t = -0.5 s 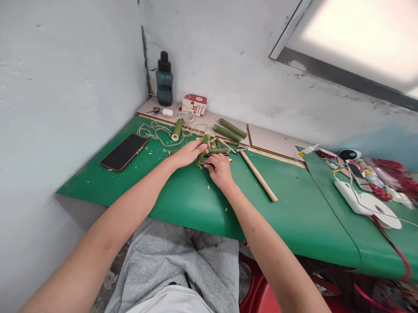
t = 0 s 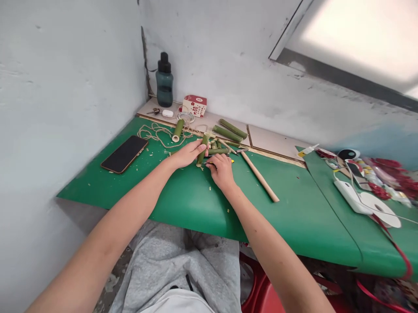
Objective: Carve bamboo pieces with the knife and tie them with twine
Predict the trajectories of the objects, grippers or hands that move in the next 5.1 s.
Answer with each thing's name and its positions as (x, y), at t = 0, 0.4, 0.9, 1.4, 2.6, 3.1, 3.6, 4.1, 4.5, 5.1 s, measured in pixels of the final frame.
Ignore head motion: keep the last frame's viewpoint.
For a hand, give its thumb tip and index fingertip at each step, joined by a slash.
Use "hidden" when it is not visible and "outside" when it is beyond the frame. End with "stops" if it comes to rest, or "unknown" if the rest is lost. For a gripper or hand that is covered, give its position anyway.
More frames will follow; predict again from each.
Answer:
green bamboo tube with whittled and frayed ends: (203, 150) (204, 151) (206, 150) (204, 151) (204, 150) (191, 148) (182, 141) (184, 143) (144, 127) (120, 177)
yellow utility knife: (221, 163) (221, 161) (221, 163) (220, 160) (221, 162) (237, 168) stops
left hand: (208, 144)/(208, 150) (210, 146)/(210, 153) (211, 148)/(208, 154) (211, 150)/(208, 154) (213, 147)/(208, 152) (202, 135)/(196, 140) (191, 127)/(185, 134) (194, 126)/(188, 133) (161, 114)/(156, 122) (122, 144)/(141, 161)
right hand: (207, 162)/(206, 164) (206, 164)/(205, 166) (206, 163)/(205, 165) (207, 165)/(204, 165) (209, 164)/(207, 165) (225, 168)/(220, 159) (190, 201)/(185, 182) (191, 192)/(198, 176) (127, 298)/(120, 276) (149, 291)/(142, 274)

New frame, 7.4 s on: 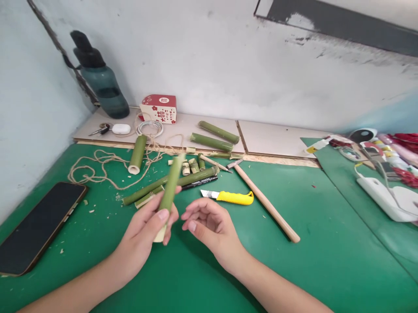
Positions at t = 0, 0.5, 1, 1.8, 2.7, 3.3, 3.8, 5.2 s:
green bamboo tube with whittled and frayed ends: (169, 197) (200, 207) (202, 208) (200, 202) (204, 204) (198, 206) (210, 244) (205, 236)
thin green bamboo piece: (146, 190) (146, 190) (146, 190) (146, 190) (146, 190) (146, 190) (153, 186) (122, 205)
short bamboo piece with pale stripe: (148, 197) (148, 197) (148, 197) (148, 197) (148, 197) (148, 197) hidden (141, 207)
left hand: (172, 210)/(183, 192) (176, 210)/(180, 207) (167, 197)/(179, 194) (170, 208)/(170, 210) (167, 222)/(155, 230) (139, 171)/(140, 165) (160, 187)/(160, 173) (161, 208)/(165, 194)
right hand: (189, 223)/(189, 212) (212, 198)/(208, 204) (210, 198)/(208, 204) (211, 194)/(208, 195) (217, 191)/(210, 198) (209, 194)/(203, 199) (204, 201)/(205, 222) (200, 201)/(199, 217)

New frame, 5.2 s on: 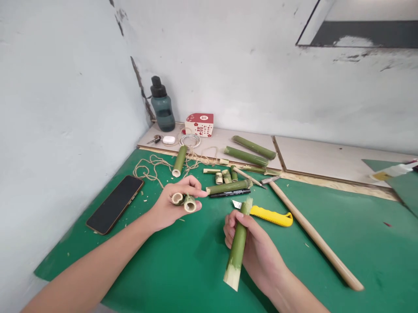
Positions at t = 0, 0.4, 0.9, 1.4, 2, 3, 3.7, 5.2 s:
green bamboo tube with whittled and frayed ends: (239, 243) (239, 244) (241, 238) (237, 222) (235, 224) (231, 222) (229, 237) (210, 240)
thin green bamboo piece: (178, 197) (190, 181) (189, 183) (188, 182) (190, 177) (196, 178) (199, 181) (199, 181)
short bamboo piece with pale stripe: (189, 203) (185, 191) hidden hidden (182, 192) (183, 194) hidden (183, 197)
black marker pen: (231, 194) (231, 194) (231, 194) (231, 194) (231, 194) (231, 194) (231, 194) (242, 203)
left hand: (202, 207)/(208, 195) (192, 189)/(194, 164) (188, 185)/(189, 171) (192, 185)/(190, 175) (173, 182)/(175, 179) (190, 189)/(196, 189) (201, 203)/(205, 199) (212, 239)/(211, 239)
right hand: (235, 210)/(232, 225) (236, 211)/(232, 223) (239, 208)/(234, 221) (245, 202)/(236, 212) (243, 202)/(236, 212) (239, 230)/(241, 221) (235, 247)/(231, 224) (237, 206)/(230, 204)

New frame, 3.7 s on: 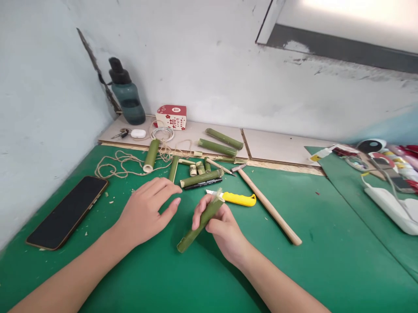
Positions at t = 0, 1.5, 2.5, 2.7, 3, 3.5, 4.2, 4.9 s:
green bamboo tube with whittled and frayed ends: (201, 223) (184, 230) stops
black marker pen: (203, 183) (214, 190) (202, 221) (216, 223) (191, 233) (198, 246) (210, 214) (185, 206)
left hand: (174, 195)/(178, 190) (187, 228)/(186, 228) (193, 235)/(184, 235) (186, 228)/(190, 220) (183, 224)/(183, 226) (193, 246)/(178, 244) (196, 232)/(190, 224) (179, 209)/(175, 207)
right hand: (206, 230)/(203, 210) (210, 193)/(203, 192) (205, 213)/(196, 220) (208, 209)/(206, 228) (188, 238)/(202, 256) (189, 261)/(209, 259) (209, 206)/(210, 215) (197, 216)/(198, 206)

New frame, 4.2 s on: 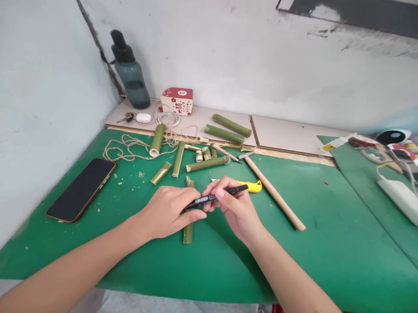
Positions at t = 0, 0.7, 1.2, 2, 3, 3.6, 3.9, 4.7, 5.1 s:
black marker pen: (217, 197) (192, 188) (191, 192) (187, 183) (188, 187) (187, 187) (184, 193) (183, 192) (187, 194)
left hand: (202, 213)/(196, 206) (186, 191)/(182, 189) (176, 190)/(187, 181) (174, 163)/(178, 169) (176, 181)/(188, 173) (181, 182)/(177, 180) (177, 192)/(185, 179) (173, 183)/(190, 177) (189, 195)/(184, 186)
right hand: (217, 188)/(217, 197) (204, 198)/(205, 189) (199, 200)/(200, 188) (202, 196)/(193, 197) (197, 203)/(196, 219) (196, 198)/(191, 204) (192, 202)/(190, 214) (194, 205)/(193, 223) (201, 196)/(194, 199)

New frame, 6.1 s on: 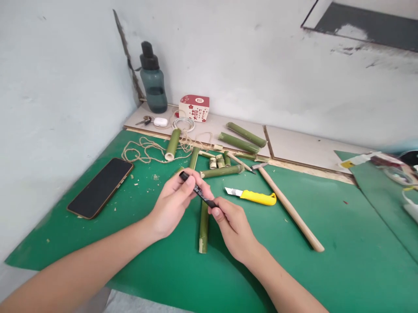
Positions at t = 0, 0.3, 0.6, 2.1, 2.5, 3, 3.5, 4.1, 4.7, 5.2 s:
green bamboo tube with whittled and frayed ends: (204, 222) (204, 222) (204, 222) (204, 222) (199, 210) (205, 209) (198, 208) (202, 210) (204, 210) (205, 209)
black marker pen: (200, 192) (116, 146) (169, 164) (264, 247) (232, 193) (227, 194) (228, 190) (236, 192) (234, 189) (236, 187)
black marker cap: hidden (223, 202) (234, 193) hidden hidden hidden hidden hidden hidden hidden
left hand: (199, 179)/(200, 188) (103, 114)/(97, 151) (139, 116)/(144, 148) (255, 297)/(241, 271) (195, 228)/(194, 237) (202, 229)/(204, 226) (201, 227)/(200, 227) (199, 226)/(202, 224) (204, 228)/(207, 223) (208, 229)/(211, 219)
right hand: (210, 206)/(211, 218) (220, 198)/(225, 216) (236, 191)/(228, 204) unknown

